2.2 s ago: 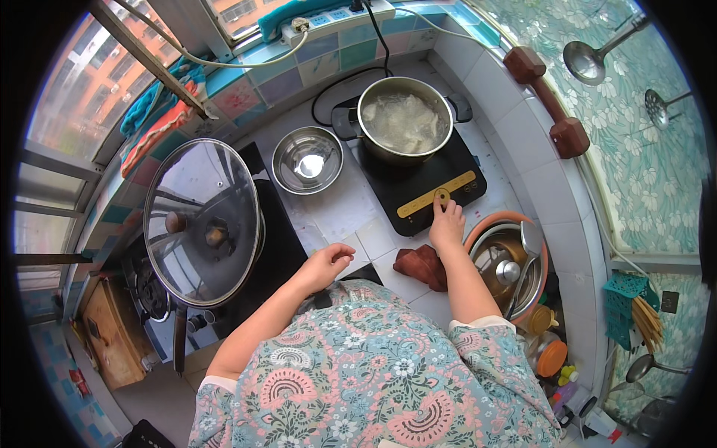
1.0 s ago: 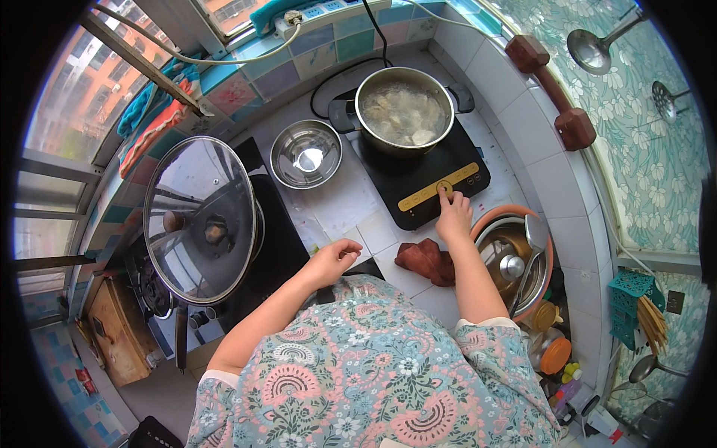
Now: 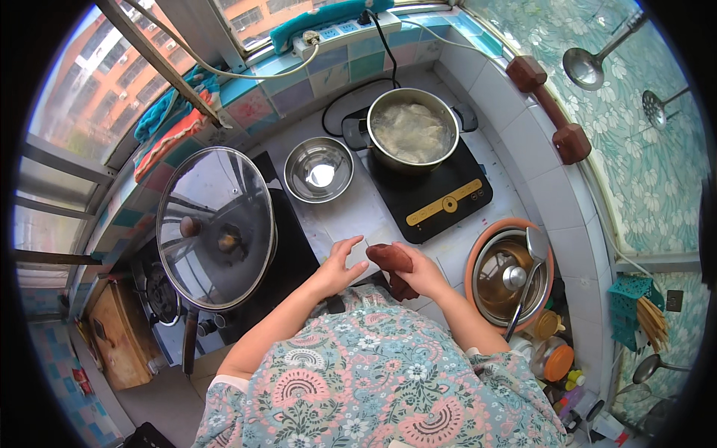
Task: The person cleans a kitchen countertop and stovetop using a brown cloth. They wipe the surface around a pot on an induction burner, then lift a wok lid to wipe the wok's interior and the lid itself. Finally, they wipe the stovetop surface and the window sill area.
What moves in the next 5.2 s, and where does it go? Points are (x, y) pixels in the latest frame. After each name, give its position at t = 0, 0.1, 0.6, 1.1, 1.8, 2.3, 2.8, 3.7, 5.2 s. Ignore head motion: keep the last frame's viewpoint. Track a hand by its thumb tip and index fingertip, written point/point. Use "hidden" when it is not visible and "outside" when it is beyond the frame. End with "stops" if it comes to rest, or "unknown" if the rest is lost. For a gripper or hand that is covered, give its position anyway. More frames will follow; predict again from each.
brown cloth: (392, 265) (381, 255) (415, 277) (429, 279) stops
small stainless steel bowl: (318, 169) (318, 169) (318, 169) (317, 172) (357, 216) (398, 237) (424, 230) (480, 139) (473, 127)
left hand: (365, 262)/(361, 242) (370, 254)/(366, 233) (337, 203)/(325, 207) (322, 199)/(323, 194) (337, 253)/(329, 231) (363, 261)/(360, 237) (371, 245)/(364, 226) (351, 246)/(342, 229) (350, 252)/(341, 234)
right hand: (398, 272)/(394, 245) (380, 264)/(380, 234) (420, 285)/(417, 261) (421, 290)/(434, 260) (408, 250)/(413, 233) (429, 260)/(415, 242) (457, 257)/(438, 240) (508, 161)/(489, 159) (501, 137)/(491, 142)

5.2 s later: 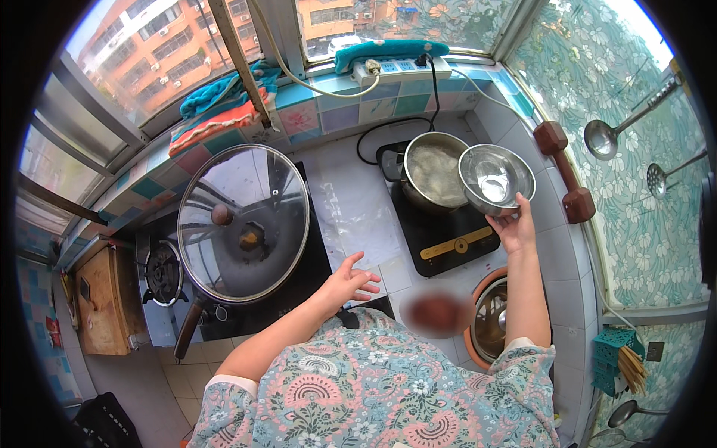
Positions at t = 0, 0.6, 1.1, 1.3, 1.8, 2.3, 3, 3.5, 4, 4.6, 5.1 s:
brown cloth: (437, 312) (437, 312) (437, 312) (437, 312) (437, 312) (437, 312) (437, 312) (433, 309) (431, 293) (485, 223) (487, 219)
small stainless steel bowl: (496, 179) (485, 173) (484, 170) (479, 168) (427, 218) (380, 241) (356, 218) (348, 208) stops
left hand: (370, 273)/(361, 255) (369, 273)/(360, 256) (371, 274)/(365, 258) (373, 269)/(372, 253) (384, 251)/(370, 234) (358, 268)/(348, 254) (346, 248)/(338, 235) (342, 236)/(331, 227) (353, 260)/(339, 253) (351, 272)/(340, 259) (352, 281)/(345, 271)
right hand: (519, 192)/(508, 195) (510, 183)/(500, 188) (508, 183)/(495, 184) (502, 190)/(487, 184) (453, 243)/(437, 231) (402, 264)/(395, 247) (430, 287)/(427, 277) (416, 325)/(438, 296) (426, 306)/(437, 284) (460, 228)/(467, 211) (469, 219)/(470, 211)

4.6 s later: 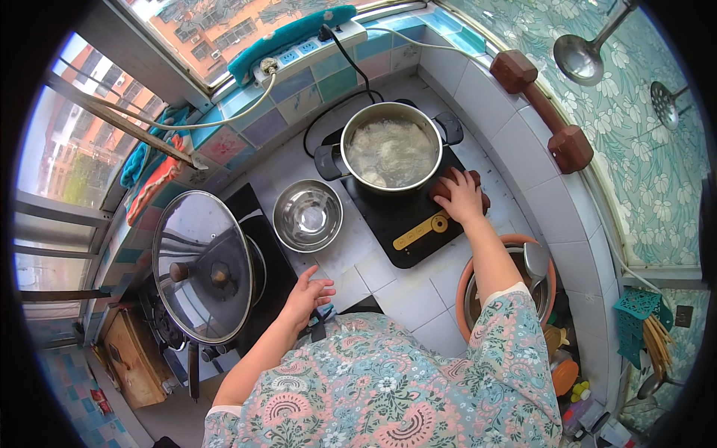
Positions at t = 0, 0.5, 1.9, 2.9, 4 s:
brown cloth: (459, 193) (462, 187) (339, 276) (358, 297) (356, 291)
left hand: (324, 282)/(315, 268) (327, 291)/(322, 280) (328, 292)/(331, 283) (357, 293)/(347, 281) (356, 291)/(345, 278)
right hand: (439, 199)/(443, 179) (447, 187)/(447, 177) (354, 276)/(343, 259) (484, 223)/(482, 204) (483, 224)/(476, 206)

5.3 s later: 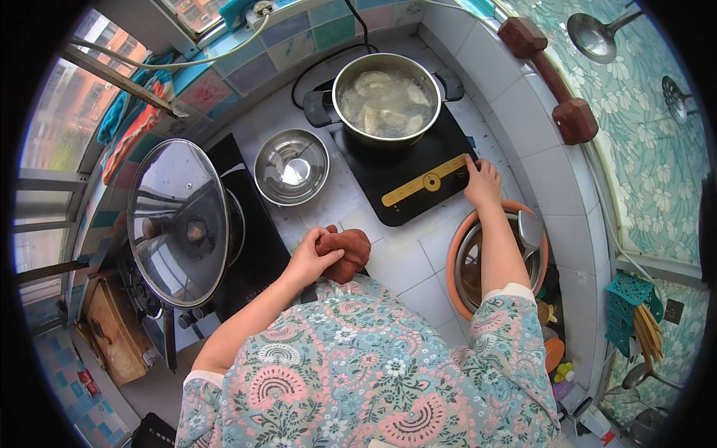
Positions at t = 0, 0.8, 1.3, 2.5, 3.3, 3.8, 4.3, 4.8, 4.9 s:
brown cloth: (345, 252) (345, 255) (341, 251) (402, 257) (419, 235) (423, 241) stops
left hand: (340, 253)/(330, 238) (341, 256)/(329, 242) (339, 246)/(327, 236) (341, 249)/(345, 241) (338, 250)/(342, 243) (333, 251)/(336, 245) (334, 251)/(337, 245) (370, 259)/(379, 250) (388, 257)/(399, 251)
right hand: (475, 183)/(468, 156) (471, 181)/(464, 163) (436, 193)/(434, 177) (405, 274)/(406, 242) (419, 243)/(422, 221) (443, 199)/(438, 178) (448, 203)/(431, 183) stops

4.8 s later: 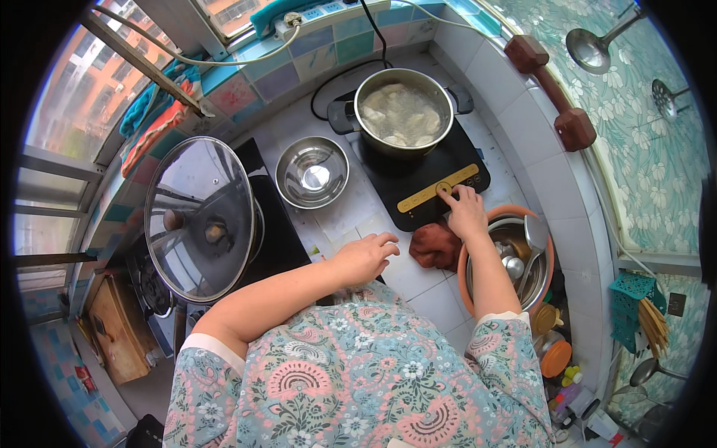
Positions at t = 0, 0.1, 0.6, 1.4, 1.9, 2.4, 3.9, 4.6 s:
brown cloth: (435, 246) (435, 246) (425, 259) (354, 229) stops
left hand: (386, 262)/(394, 254) (402, 261)/(412, 255) (407, 260)/(403, 257) (334, 250)/(346, 231) stops

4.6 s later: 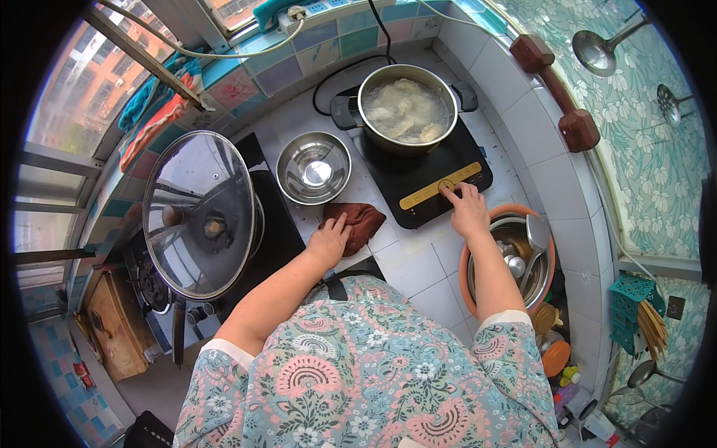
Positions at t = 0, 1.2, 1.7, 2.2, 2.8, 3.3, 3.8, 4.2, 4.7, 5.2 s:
brown cloth: (355, 225) hidden (355, 225) (355, 225) (356, 224) (358, 227) (376, 247) (374, 255) (381, 245) (381, 256)
right hand: (460, 208)/(445, 189) (460, 209)/(446, 189) (460, 209)/(448, 187) (459, 209)/(448, 188) (459, 209)/(448, 188) (456, 208)/(450, 183) (394, 235)/(382, 219) (399, 240)/(398, 223) (428, 220)/(416, 212) (406, 247)/(387, 219)

